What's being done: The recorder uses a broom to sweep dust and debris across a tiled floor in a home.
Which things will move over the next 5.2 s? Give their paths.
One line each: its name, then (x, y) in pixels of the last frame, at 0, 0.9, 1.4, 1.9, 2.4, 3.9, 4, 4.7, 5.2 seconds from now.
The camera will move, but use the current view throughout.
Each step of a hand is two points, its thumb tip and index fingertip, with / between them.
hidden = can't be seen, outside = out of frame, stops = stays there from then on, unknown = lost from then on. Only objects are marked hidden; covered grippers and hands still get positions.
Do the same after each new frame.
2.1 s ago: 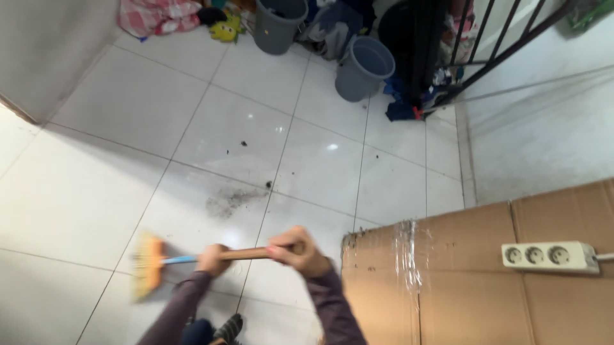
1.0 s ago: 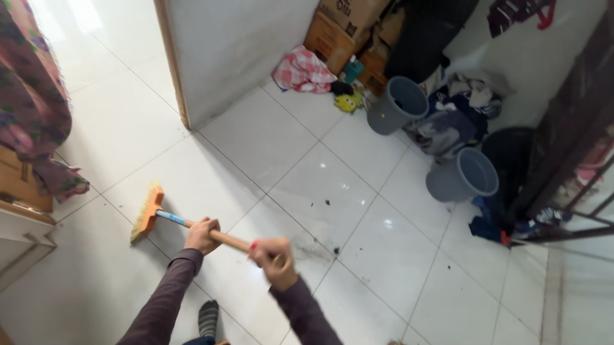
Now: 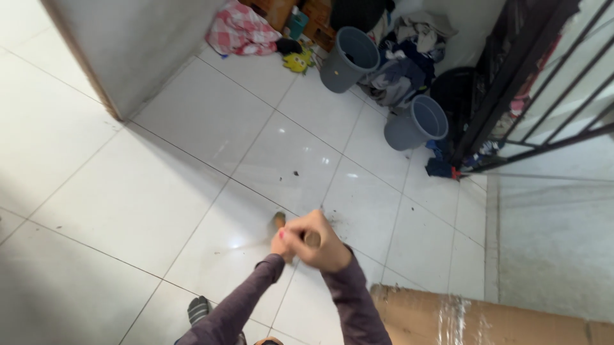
broom with wooden handle and orange head: (282, 232) (92, 224) (275, 195) (152, 128) (134, 102) (293, 99) (286, 102) (213, 32) (295, 39)
left hand: (304, 237)/(302, 235) (158, 213)/(137, 205) (301, 195)/(299, 193) (198, 139)/(198, 138) (189, 131)/(182, 128) (299, 135)/(297, 134) (301, 131)/(299, 128) (231, 88)/(230, 84) (290, 74)/(295, 79)
right hand: (281, 241)/(297, 251) (177, 213)/(185, 225) (278, 161)/(295, 173) (183, 62)/(205, 92) (184, 57)/(185, 70) (279, 54)/(285, 65) (279, 43)/(287, 54) outside/(256, 2) outside

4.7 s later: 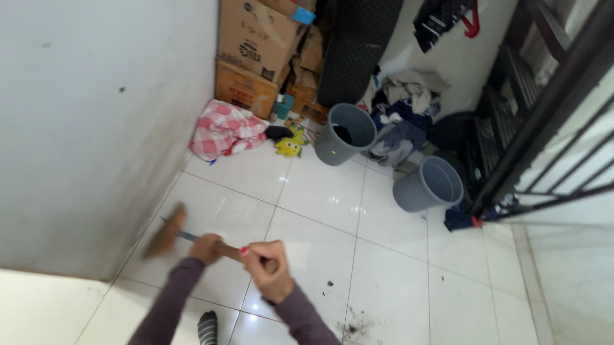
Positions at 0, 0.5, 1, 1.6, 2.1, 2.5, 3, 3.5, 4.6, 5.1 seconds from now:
broom with wooden handle and orange head: (199, 241) (301, 240) (217, 189) (329, 211) (271, 184) (282, 197) (348, 183) (300, 129) (333, 122) (409, 140)
left hand: (227, 252)/(226, 246) (297, 247)/(304, 248) (239, 209)/(233, 210) (329, 234)/(328, 226) (277, 201)/(270, 202) (290, 220)/(292, 214) (346, 209)/(342, 211) (301, 169)/(299, 166) (325, 159)/(323, 158) (392, 168)/(389, 168)
right hand: (248, 251)/(253, 269) (266, 226)/(270, 238) (277, 193)/(280, 209) (315, 191)/(319, 201) (327, 170)/(332, 187) (338, 180)/(339, 190) (352, 148)/(364, 159) (344, 124)/(343, 132) (389, 110)/(389, 120) (430, 108)/(437, 114)

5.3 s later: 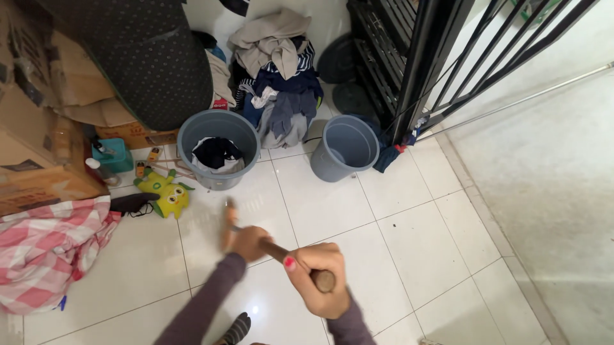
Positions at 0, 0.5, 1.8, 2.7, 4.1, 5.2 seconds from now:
broom with wooden handle and orange head: (255, 241) (311, 242) (354, 167) (412, 183) (396, 249) (417, 239)
left hand: (270, 243)/(266, 245) (319, 256)/(313, 255) (345, 202)/(339, 202) (391, 210)/(385, 209) (349, 260)/(349, 259) (370, 248)/(371, 247)
right hand: (279, 264)/(304, 284) (333, 237)/(345, 256) (376, 141)/(382, 152) (414, 153)/(423, 160) (456, 220)/(443, 224) (423, 224)/(414, 224)

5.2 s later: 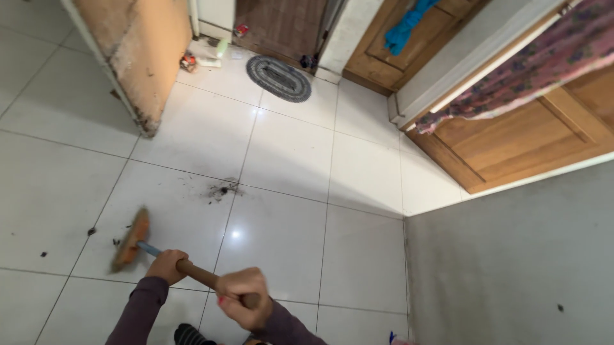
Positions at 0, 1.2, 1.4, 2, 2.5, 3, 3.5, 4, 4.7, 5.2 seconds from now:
broom with wooden handle and orange head: (167, 259) (261, 246) (220, 243) (360, 242) (457, 237) (342, 206) (452, 191) (360, 152) (401, 126) (381, 113)
left hand: (192, 266)/(189, 266) (269, 257)/(265, 256) (231, 255)/(228, 254) (366, 257)/(364, 255) (436, 257)/(437, 255) (333, 224)/(331, 221) (434, 213)/(436, 211) (355, 177)/(354, 176) (394, 152)/(391, 153) (370, 136)/(369, 136)
right hand: (233, 302)/(246, 308) (343, 265)/(351, 269) (296, 276)/(303, 278) (496, 239)/(501, 254) (499, 243)/(513, 250) (435, 228)/(437, 233) (522, 183)/(525, 191) (436, 138)/(442, 146) (493, 96)/(496, 104) (431, 87)/(441, 91)

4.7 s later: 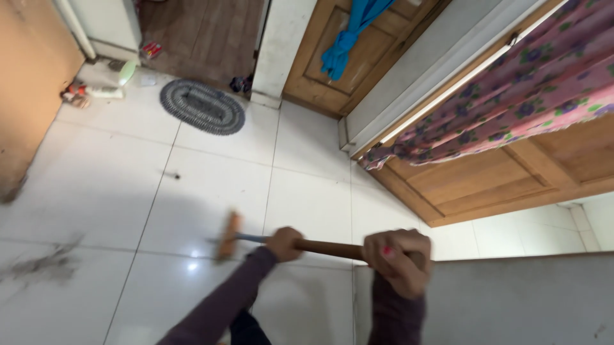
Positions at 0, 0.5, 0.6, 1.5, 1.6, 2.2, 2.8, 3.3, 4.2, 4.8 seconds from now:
broom with wooden handle and orange head: (278, 242) (266, 206) (232, 208) (257, 128) (242, 126) (100, 131) (155, 37) (38, 66) outside outside
small brown lump of debris: (78, 101) (78, 101) (78, 101) (78, 101) (78, 101) (78, 101) (78, 101) (78, 101) (14, 14) outside
left hand: (297, 248)/(293, 249) (274, 216)/(273, 216) (245, 218)/(245, 218) (272, 144)/(275, 148) (260, 147)/(262, 149) (152, 154)/(152, 157) (189, 72)/(190, 74) (97, 96)/(97, 100) outside outside
right hand: (377, 250)/(383, 263) (308, 199)/(326, 201) (291, 197)/(305, 201) (235, 113)/(246, 117) (232, 109)/(242, 111) (175, 84)/(184, 90) (146, 12)/(152, 10) outside outside outside

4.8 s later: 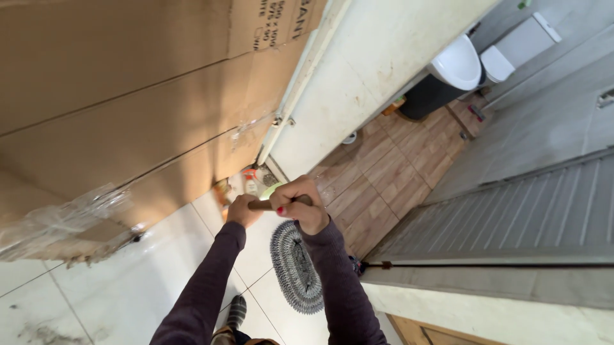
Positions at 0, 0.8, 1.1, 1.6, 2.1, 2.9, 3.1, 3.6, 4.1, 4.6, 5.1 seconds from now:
broom with wooden handle and orange head: (249, 205) (171, 273) (258, 232) (130, 301) outside outside outside outside outside outside outside
small brown lump of debris: (222, 188) (190, 262) (170, 308) outside outside outside outside outside outside hidden hidden
left hand: (263, 204)/(260, 206) (211, 251)/(208, 250) (265, 222)/(262, 224) (170, 268)/(169, 267) (100, 290)/(100, 288) outside outside outside outside outside outside
right hand: (281, 211)/(299, 207) (277, 237)/(281, 236) (304, 240)/(307, 236) (214, 264)/(225, 263) outside outside outside outside unknown

